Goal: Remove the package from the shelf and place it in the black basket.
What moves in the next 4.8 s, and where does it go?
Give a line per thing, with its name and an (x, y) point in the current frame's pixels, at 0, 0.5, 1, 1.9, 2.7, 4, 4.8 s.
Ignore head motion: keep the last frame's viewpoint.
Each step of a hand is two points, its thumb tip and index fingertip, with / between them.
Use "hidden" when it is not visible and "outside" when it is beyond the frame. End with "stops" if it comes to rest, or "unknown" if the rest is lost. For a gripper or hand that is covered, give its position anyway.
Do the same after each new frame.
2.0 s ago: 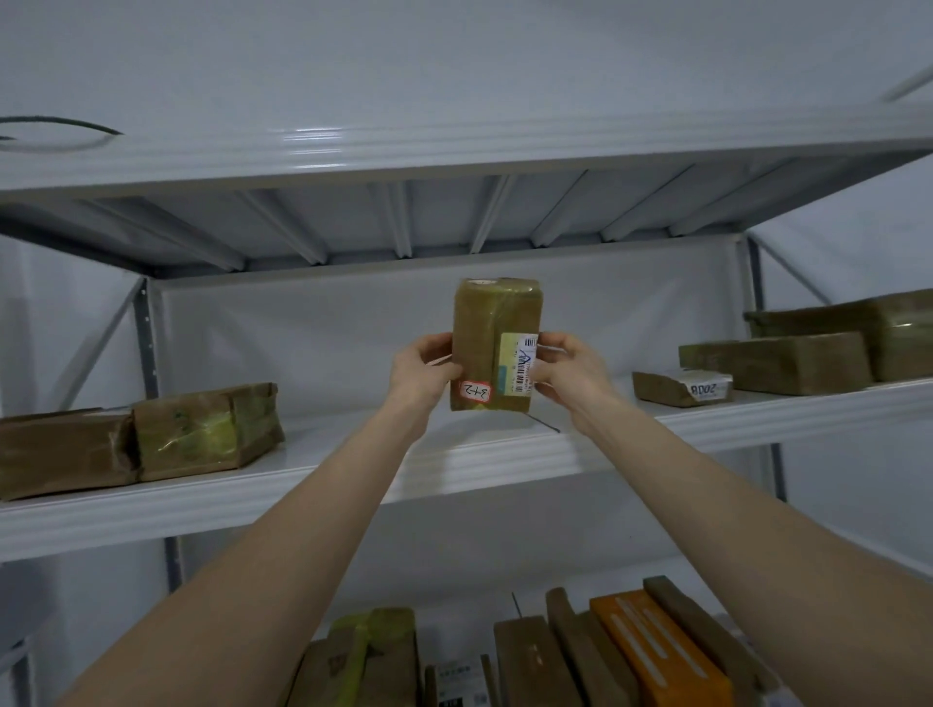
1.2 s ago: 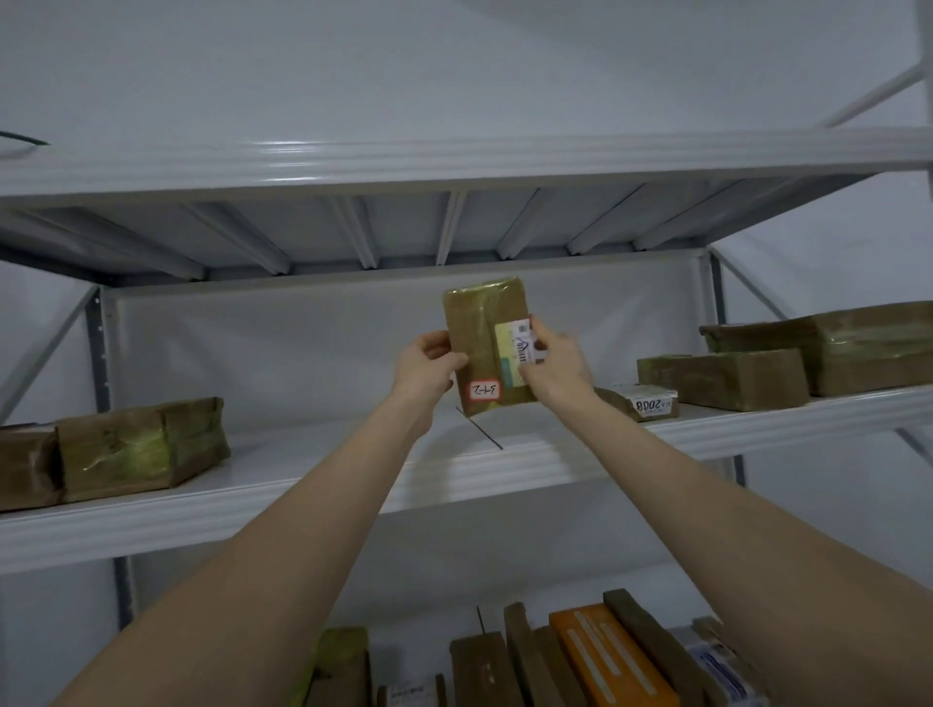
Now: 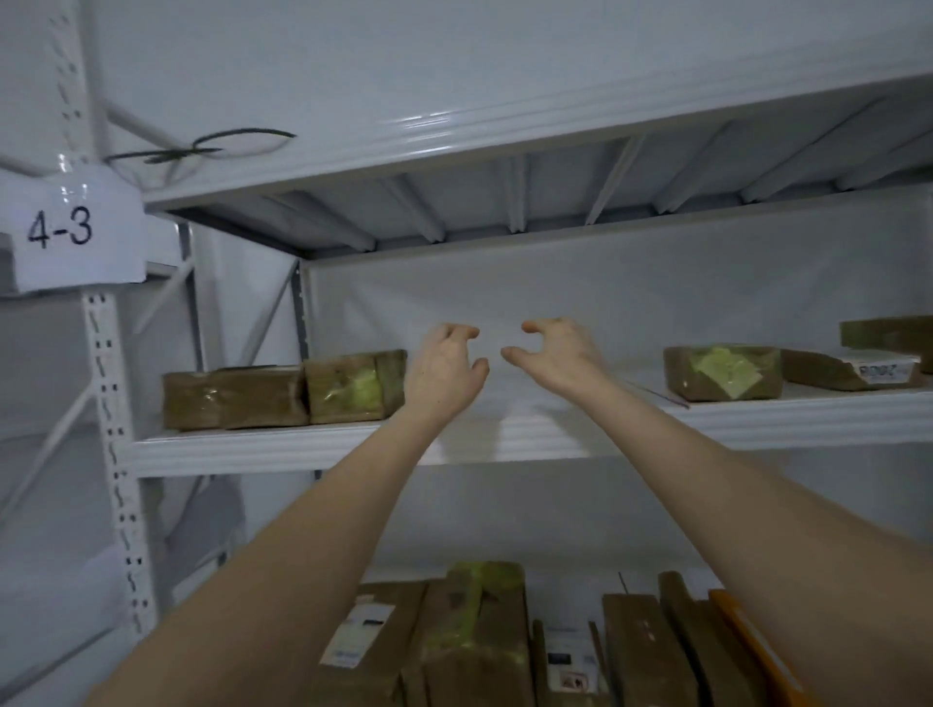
taped box with yellow-green label and red sticker: (354, 386) (348, 387) (457, 367) (533, 347) (522, 347) (524, 341) (490, 399)
left hand: (481, 354)/(471, 325) (325, 349)/(316, 350) (419, 344)/(420, 347) (476, 362)/(486, 333) (492, 359)/(483, 328) (492, 339)/(483, 325) (468, 432)/(452, 375)
right hand: (502, 347)/(524, 325) (352, 358)/(367, 374) (475, 345)/(491, 340) (596, 316)/(565, 342) (556, 330)/(577, 308) (545, 342)/(577, 327) (515, 424)/(543, 355)

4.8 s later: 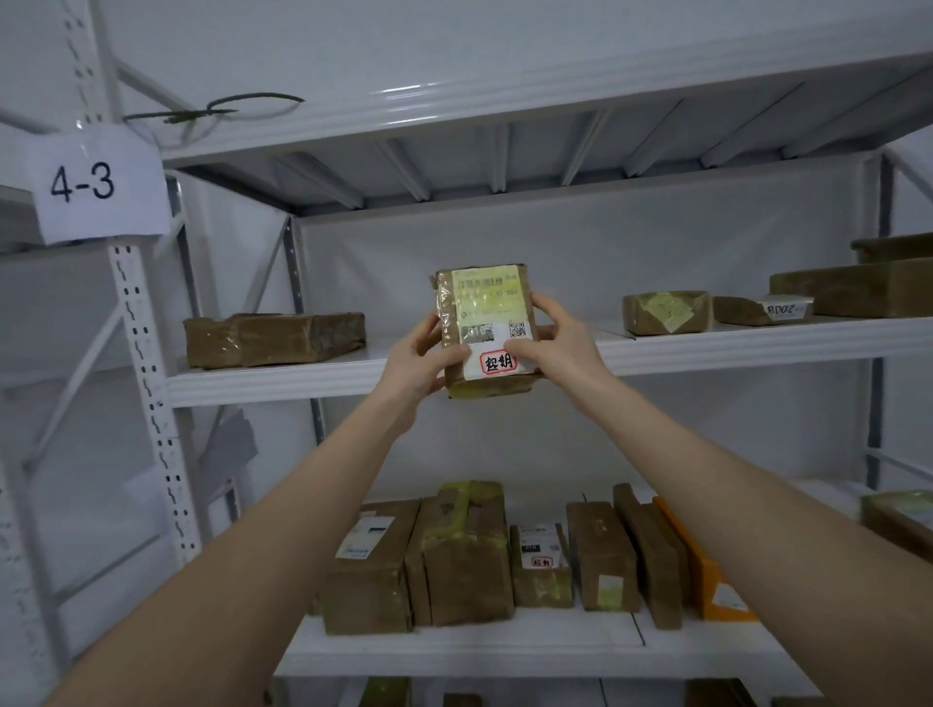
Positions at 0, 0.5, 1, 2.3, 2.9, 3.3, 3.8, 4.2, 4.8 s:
taped box with yellow-green label and red sticker: (485, 329) (415, 455) (303, 623) outside outside outside outside outside outside
left hand: (470, 352)/(455, 310) (398, 491)/(382, 443) (281, 679)/(262, 612) outside outside outside outside outside outside/(233, 691)
right hand: (505, 346)/(527, 294) (431, 475)/(455, 432) (325, 639)/(348, 580) outside outside outside outside outside outside/(282, 677)

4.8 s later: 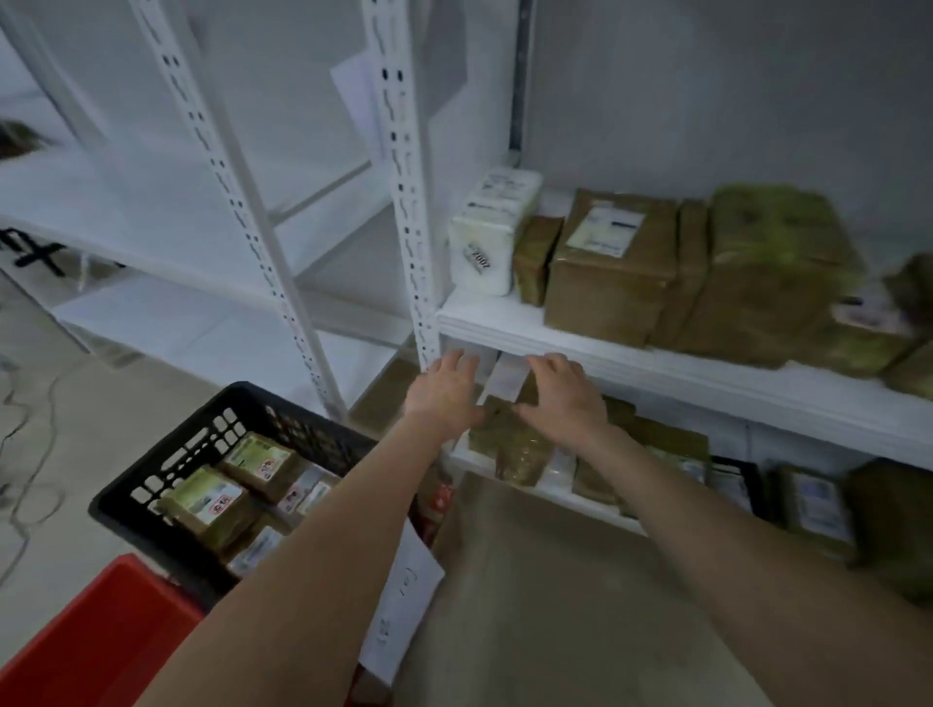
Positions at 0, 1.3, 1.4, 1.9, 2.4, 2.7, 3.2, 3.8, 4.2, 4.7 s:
left hand: (483, 406)/(473, 351) outside outside outside outside outside unknown
right hand: (513, 400)/(525, 353) outside outside outside outside unknown

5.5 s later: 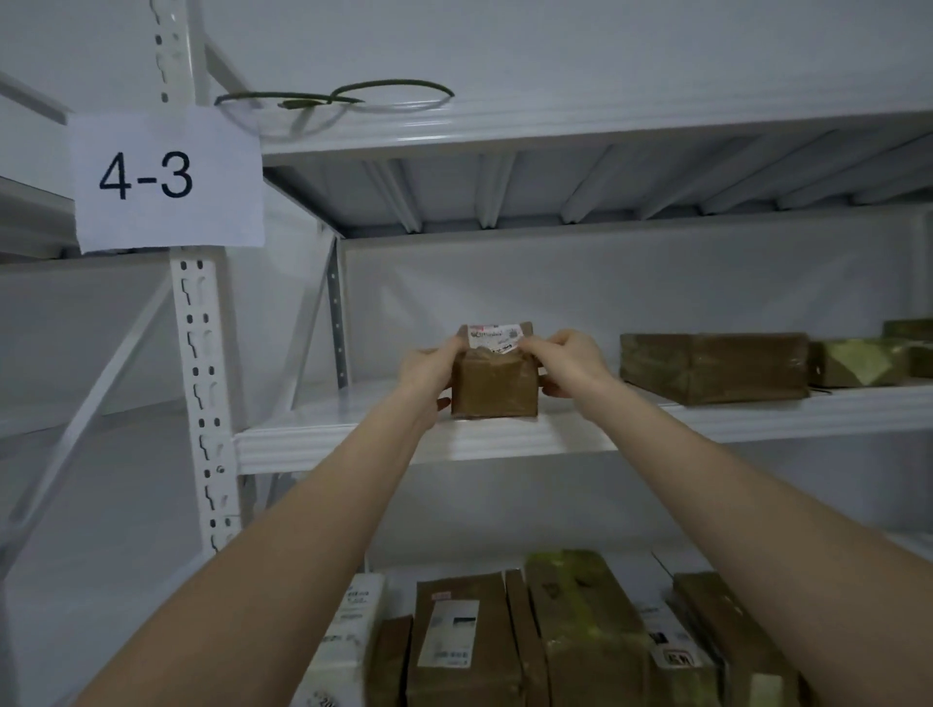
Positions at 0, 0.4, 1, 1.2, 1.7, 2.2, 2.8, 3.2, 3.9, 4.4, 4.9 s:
small brown box with white label and red sticker: (494, 372) (524, 345) (552, 367) (554, 384) (499, 468) outside outside outside outside outside outside
left hand: (473, 338)/(467, 357) (511, 353)/(494, 341) (545, 380)/(520, 341) (547, 407)/(525, 359) (487, 503)/(455, 451) outside outside outside outside outside outside
right hand: (517, 336)/(533, 353) (556, 367)/(550, 337) (588, 390)/(604, 364) (592, 414)/(608, 363) (535, 498)/(551, 444) outside outside outside outside outside outside

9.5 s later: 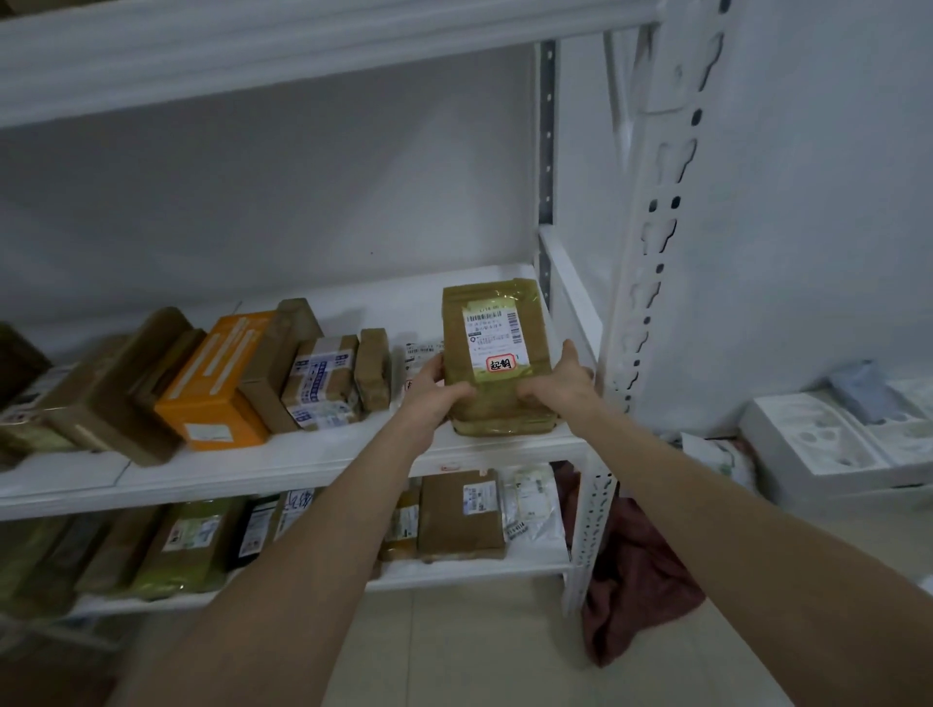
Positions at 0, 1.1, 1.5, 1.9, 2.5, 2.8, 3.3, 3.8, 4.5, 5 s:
large yellow-taped box with barcode label: (497, 356) (414, 409) (288, 526) (155, 645) outside outside outside outside outside outside
left hand: (474, 393)/(463, 355) (391, 445)/(372, 410) (260, 574)/(242, 548) outside/(92, 673) outside outside outside outside outside outside
right hand: (521, 392)/(572, 339) (417, 451)/(460, 372) (299, 567)/(326, 470) (164, 678)/(181, 596) outside outside outside outside outside outside

